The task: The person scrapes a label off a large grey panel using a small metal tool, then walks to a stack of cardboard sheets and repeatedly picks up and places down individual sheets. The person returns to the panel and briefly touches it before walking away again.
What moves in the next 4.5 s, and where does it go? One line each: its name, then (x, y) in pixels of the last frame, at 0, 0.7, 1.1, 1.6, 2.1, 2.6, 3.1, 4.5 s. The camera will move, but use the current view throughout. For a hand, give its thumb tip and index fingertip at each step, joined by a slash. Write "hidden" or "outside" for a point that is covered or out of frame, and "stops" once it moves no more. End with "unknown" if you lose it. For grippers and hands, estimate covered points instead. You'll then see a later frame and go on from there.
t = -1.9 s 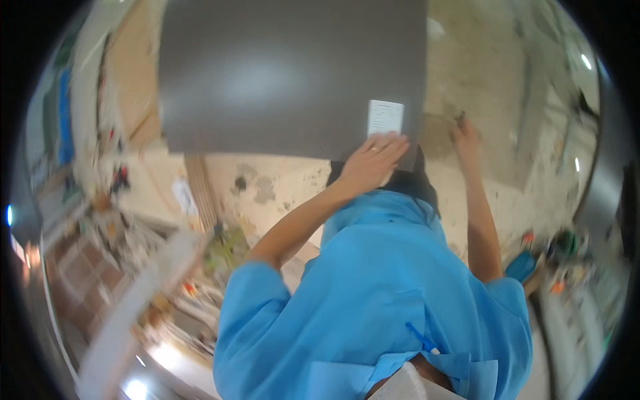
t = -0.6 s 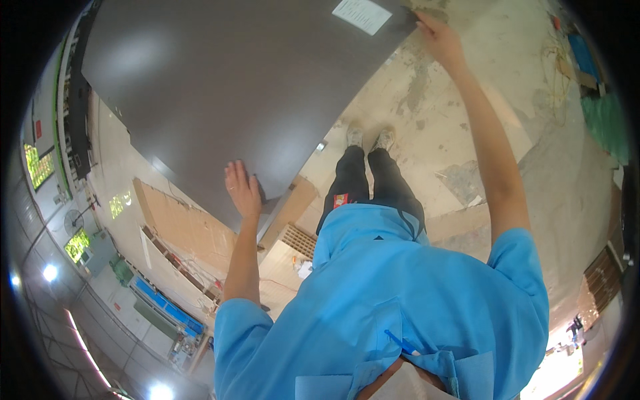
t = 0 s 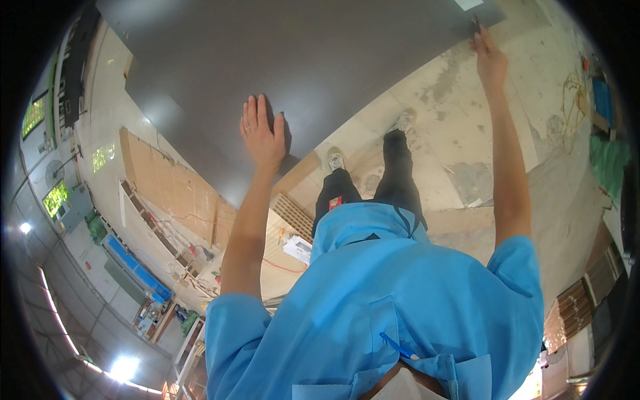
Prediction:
small flat metal scraper blade: (477, 26) (306, 142) (285, 172) (474, 49) (497, 10) (358, 94) (504, 18) (263, 204)
left hand: (280, 115)/(262, 97) (209, 197)/(211, 185) (226, 180)/(222, 167) (279, 48)/(265, 27) (275, 36)/(258, 18) unknown
right hand: (477, 36)/(479, 27) (311, 155)/(303, 141) (292, 181)/(288, 170) (468, 62)/(471, 57) (497, 18)/(498, 14) (367, 110)/(363, 88) (501, 23)/(504, 21) (271, 208)/(268, 203)

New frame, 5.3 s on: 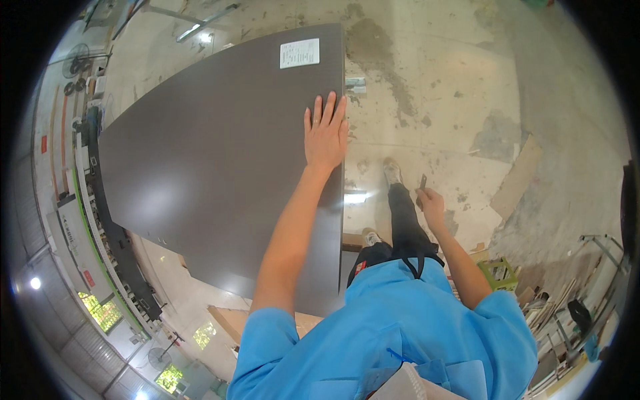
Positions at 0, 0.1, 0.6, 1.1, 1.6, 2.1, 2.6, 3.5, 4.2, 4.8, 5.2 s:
small flat metal scraper blade: (422, 185) (425, 166) (356, 61) (330, 26) (339, 25) (352, 27) (342, 111) (351, 247) (463, 213) (419, 240) (382, 260)
left hand: (346, 120)/(343, 97) (346, 91)/(342, 68) (345, 112)/(338, 87) (343, 198)/(335, 177) (344, 192)/(338, 172) (293, 253)/(277, 244) (292, 253)/(276, 244) (315, 300)/(309, 292) (327, 287)/(318, 281) (351, 277)/(348, 275) (334, 283)/(329, 278)
right hand: (420, 190)/(419, 197) (423, 172)/(421, 179) (361, 72)/(358, 65) (340, 29)/(335, 25) (344, 28)/(341, 23) (345, 25)/(342, 22) (347, 119)/(342, 109) (353, 255)/(351, 247) (458, 209)/(455, 212) (417, 248)/(419, 241) (389, 271)/(386, 259)

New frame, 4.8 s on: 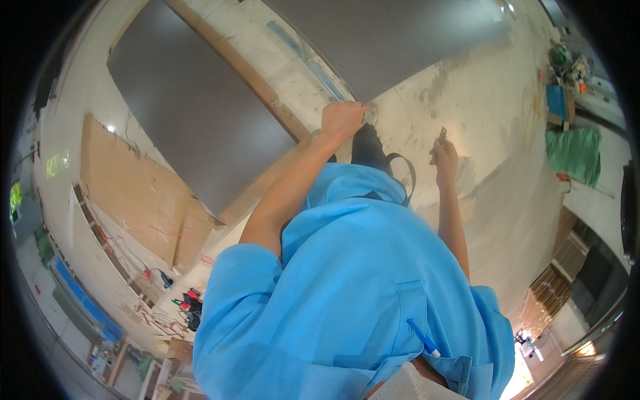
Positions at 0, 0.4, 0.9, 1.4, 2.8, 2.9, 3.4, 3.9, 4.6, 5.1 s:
small flat metal scraper blade: (442, 138) (404, 125) (383, 124) (354, 105) (366, 89) (383, 62) (396, 112) (400, 104) (444, 67) (438, 101)
left hand: (367, 111)/(355, 112) (330, 108)/(321, 103) (348, 101)/(338, 100) (345, 103)/(345, 109) (354, 81)/(356, 85) (362, 57)/(366, 62) (366, 100)/(352, 105) (332, 55)/(325, 65) (326, 71)/(315, 76) (330, 58)/(355, 64)
right hand: (437, 141)/(436, 141) (404, 138)/(403, 129) (378, 128)/(376, 133) (368, 104)/(363, 106) (381, 88)/(376, 90) (403, 70)/(395, 71) (416, 109)/(407, 116) (419, 103)/(410, 110) (457, 79)/(451, 74) (428, 98)/(428, 96)

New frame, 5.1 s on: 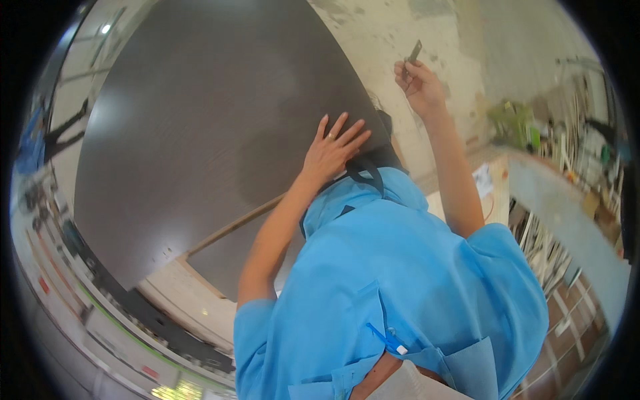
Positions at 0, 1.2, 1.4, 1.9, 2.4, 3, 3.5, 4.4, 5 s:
small flat metal scraper blade: (414, 54) (397, 134) (360, 147) (402, 125) (301, 175) (182, 242) (170, 251) (156, 261) (153, 268)
left hand: (356, 150)/(368, 131) (185, 195)/(180, 177) (184, 193)/(180, 175) (182, 194)/(176, 176) (186, 191)/(180, 175) (144, 242)/(139, 232) (148, 247)/(143, 238) (126, 266)/(120, 259) (126, 267)/(121, 261)
right hand: (411, 65)/(406, 62) (393, 137)/(399, 131) (355, 153)/(360, 144) (393, 133)/(401, 127) (298, 181)/(304, 172) (187, 250)/(182, 243) (228, 221)/(232, 214) (159, 267)/(156, 260) (153, 270)/(152, 267)

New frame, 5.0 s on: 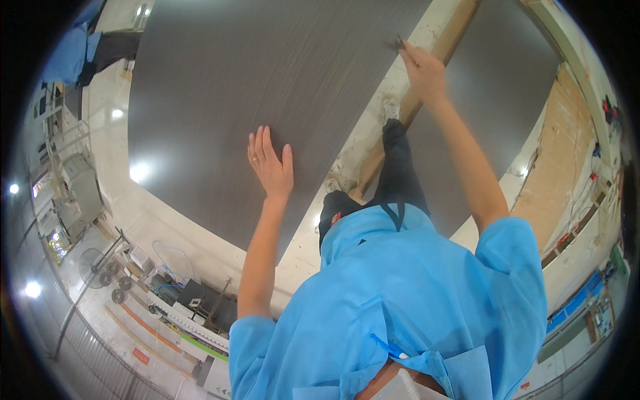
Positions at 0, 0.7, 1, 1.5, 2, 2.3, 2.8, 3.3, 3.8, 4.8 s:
small flat metal scraper blade: (402, 45) (307, 202) (355, 122) (296, 227) (294, 246) (280, 263) (364, 257) (363, 255) (349, 243) (378, 249)
left hand: (285, 147)/(267, 129) (250, 230)/(236, 220) (251, 229)/(236, 219) (246, 242)/(229, 231) (248, 262)/(241, 254) (252, 261)/(247, 252) (292, 235)/(297, 225) (294, 228)/(296, 216) (280, 253)/(281, 246) (305, 201)/(312, 186)
right hand: (403, 52)/(400, 41) (319, 208)/(305, 202) (360, 129)/(361, 121) (299, 233)/(293, 227) (294, 248)/(291, 244) (285, 267)/(279, 264) (363, 258)/(363, 255) (361, 258)/(364, 255) (347, 244)/(351, 240) (374, 249)/(376, 247)

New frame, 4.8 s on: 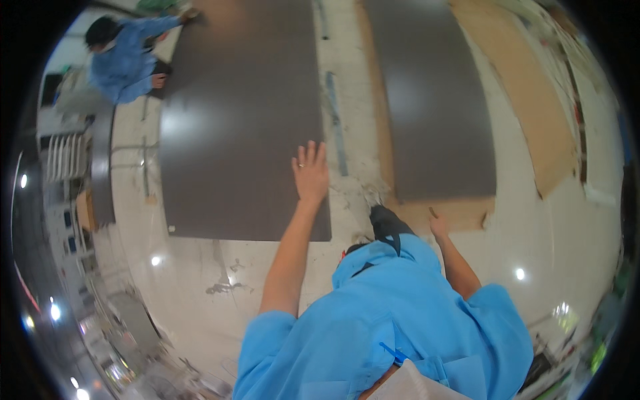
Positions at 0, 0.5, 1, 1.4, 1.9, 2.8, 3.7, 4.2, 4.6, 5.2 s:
small flat metal scraper blade: (433, 213) (375, 127) (280, 239) (229, 273) (183, 263) (163, 219) (106, 210) (100, 212) (97, 207) (86, 205)
left hand: (325, 163)/(322, 144) (275, 281)/(273, 287) (314, 298)/(313, 297) (270, 304)/(273, 302) (245, 309)/(249, 307) (164, 282)/(167, 280) (152, 273)/(154, 272) (122, 263)/(125, 263) (115, 245)/(118, 244) (122, 245)/(124, 244)
right hand: (429, 214)/(430, 214) (371, 125)/(372, 133) (273, 234)/(277, 236) (233, 276)/(232, 273) (183, 266)/(185, 262) (163, 222)/(165, 223) (105, 212)/(107, 208) (101, 213)/(99, 210) (98, 208)/(97, 206) (89, 208)/(89, 204)

